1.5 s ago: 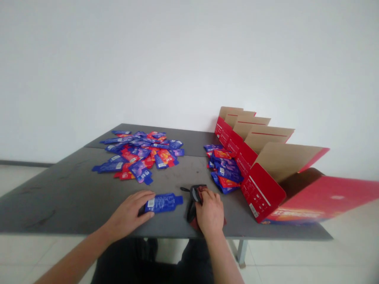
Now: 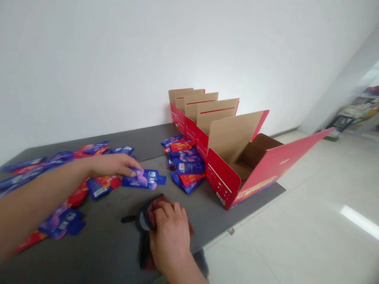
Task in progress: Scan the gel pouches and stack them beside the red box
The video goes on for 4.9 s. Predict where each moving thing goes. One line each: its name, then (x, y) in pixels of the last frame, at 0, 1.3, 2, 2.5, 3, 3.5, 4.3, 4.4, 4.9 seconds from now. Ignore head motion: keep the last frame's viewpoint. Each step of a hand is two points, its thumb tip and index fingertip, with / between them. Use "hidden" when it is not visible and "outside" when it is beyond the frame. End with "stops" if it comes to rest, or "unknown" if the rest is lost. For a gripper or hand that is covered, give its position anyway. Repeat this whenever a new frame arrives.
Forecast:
dark red cloth with black and grey trim: (154, 227) hidden hidden hidden (165, 215) (155, 227) (131, 224) (147, 210) (141, 210)
blue gel pouch with plum print: (142, 179) (186, 156) (186, 156) (186, 156) (186, 156) (186, 156) hidden hidden hidden
blue gel pouch with plum print: hidden hidden hidden outside outside (72, 226) (107, 241) (113, 232) (116, 234)
left hand: (136, 177)/(141, 176) outside (46, 177)/(40, 176) outside/(0, 199) outside (46, 253)/(56, 249) (104, 241)/(103, 245) (103, 241)/(100, 250) (101, 246)/(102, 250)

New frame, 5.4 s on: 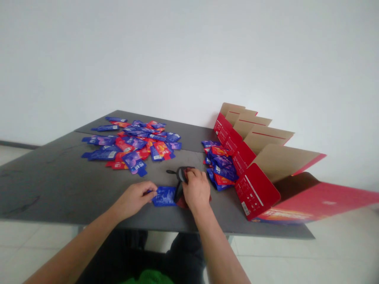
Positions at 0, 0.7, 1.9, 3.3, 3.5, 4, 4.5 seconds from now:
dark red cloth with black and grey trim: (184, 186) (166, 202) (191, 198) (185, 200) (203, 208) stops
blue gel pouch with plum print: (165, 196) (156, 200) (172, 196) (171, 198) (177, 196) (176, 197) (180, 196)
left hand: (157, 192)/(156, 194) (155, 194)/(157, 193) (155, 200)/(160, 197) (156, 202)/(160, 202) (156, 201)/(160, 202) (145, 209)/(155, 202) (172, 212)/(178, 197)
right hand: (184, 178)/(183, 175) (168, 196)/(169, 190) (190, 190)/(190, 187) (185, 194)/(182, 189) (208, 201)/(206, 194) (207, 204)/(205, 197) (207, 203)/(205, 198)

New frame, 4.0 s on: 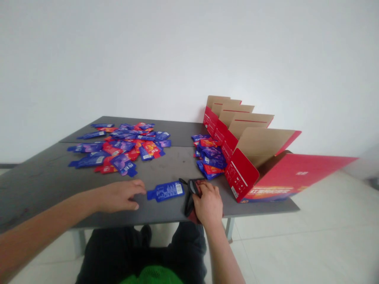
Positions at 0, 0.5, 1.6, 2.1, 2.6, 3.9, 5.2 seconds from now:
dark red cloth with black and grey trim: (195, 199) (196, 199) (196, 199) (155, 192) (171, 190) (160, 194) (154, 198)
blue gel pouch with plum print: (168, 191) (172, 190) (156, 186) (142, 192) (159, 186) (145, 193) (142, 197)
left hand: (137, 205)/(148, 198) (164, 205)/(170, 191) (152, 182)/(151, 183) (141, 194)/(143, 190) (141, 194)/(146, 190) (129, 201)/(141, 192) (143, 194)/(145, 190)
right hand: (198, 194)/(197, 188) (198, 193)/(197, 189) (200, 194)/(198, 186) (152, 186)/(153, 182) (171, 181)/(170, 179) (162, 186)/(160, 180) (155, 190)/(154, 185)

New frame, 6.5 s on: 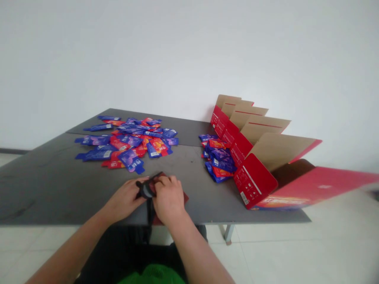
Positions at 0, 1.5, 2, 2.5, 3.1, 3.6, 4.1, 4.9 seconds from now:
dark red cloth with black and grey trim: (156, 197) (172, 194) (181, 191) (166, 197) (198, 198) (202, 203) stops
blue gel pouch with plum print: hidden (157, 193) (162, 192) (152, 195) (172, 189) (176, 189) (174, 187) (170, 184)
left hand: (151, 195)/(152, 190) (151, 196)/(152, 193) (151, 196)/(151, 194) (151, 196)/(152, 191) (144, 199)/(148, 196) (170, 197)/(175, 183) unknown
right hand: (159, 190)/(158, 185) (172, 186)/(170, 184) (180, 185)/(177, 183) (166, 188)/(164, 185) (202, 193)/(200, 187) (205, 194)/(203, 190) (205, 196)/(203, 189) (204, 198)/(202, 190)

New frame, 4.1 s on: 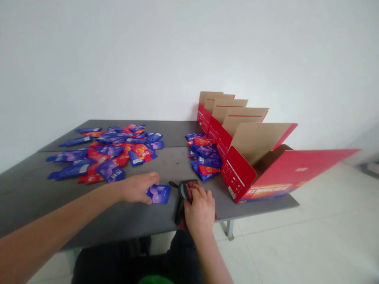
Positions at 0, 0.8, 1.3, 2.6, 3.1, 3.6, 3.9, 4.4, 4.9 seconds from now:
dark red cloth with black and grey trim: (187, 203) (187, 204) (186, 204) (189, 204) (190, 202) (189, 204) (188, 203) (176, 203) (153, 207)
blue gel pouch with plum print: (158, 192) (153, 189) (195, 144) hidden hidden hidden hidden hidden hidden
blue gel pouch with plum print: (111, 171) (111, 171) (111, 171) (110, 174) (118, 174) (115, 170) (112, 184) (143, 199) (136, 199)
right hand: (191, 196)/(188, 189) (190, 198)/(188, 190) (189, 201)/(185, 191) (189, 198)/(189, 190) (190, 199)/(191, 190) (190, 197)/(190, 189) (190, 197)/(189, 189) (176, 199)/(174, 190) (152, 196)/(155, 196)

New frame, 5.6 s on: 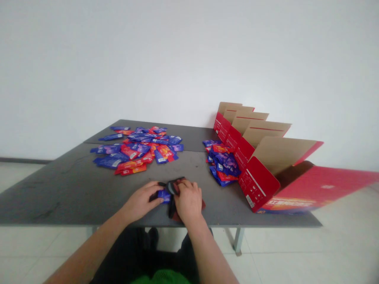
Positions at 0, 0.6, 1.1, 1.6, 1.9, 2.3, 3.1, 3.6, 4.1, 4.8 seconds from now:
dark red cloth with black and grey trim: (178, 198) (192, 195) (191, 193) (193, 194) (194, 194) (171, 200) (189, 193) (182, 193) (210, 202) (210, 203)
blue gel pouch with plum print: (165, 195) (172, 196) (173, 196) (174, 196) (174, 195) (174, 195) (173, 196) (168, 196) (177, 195) (180, 196)
left hand: (162, 199)/(166, 193) (162, 200)/(166, 190) (162, 200)/(166, 190) (163, 201)/(167, 191) (163, 200)/(166, 192) (162, 201)/(166, 193) (164, 201)/(166, 193) (163, 201)/(166, 193) (163, 201)/(165, 193) (163, 206)/(172, 196)
right hand: (178, 189)/(179, 187) (192, 188)/(191, 186) (192, 186)/(192, 184) (192, 186)/(192, 185) (191, 187)/(191, 186) (171, 192)/(171, 189) (190, 186)/(188, 183) (183, 185)/(182, 182) (214, 195)/(211, 190) (213, 197)/(210, 191)

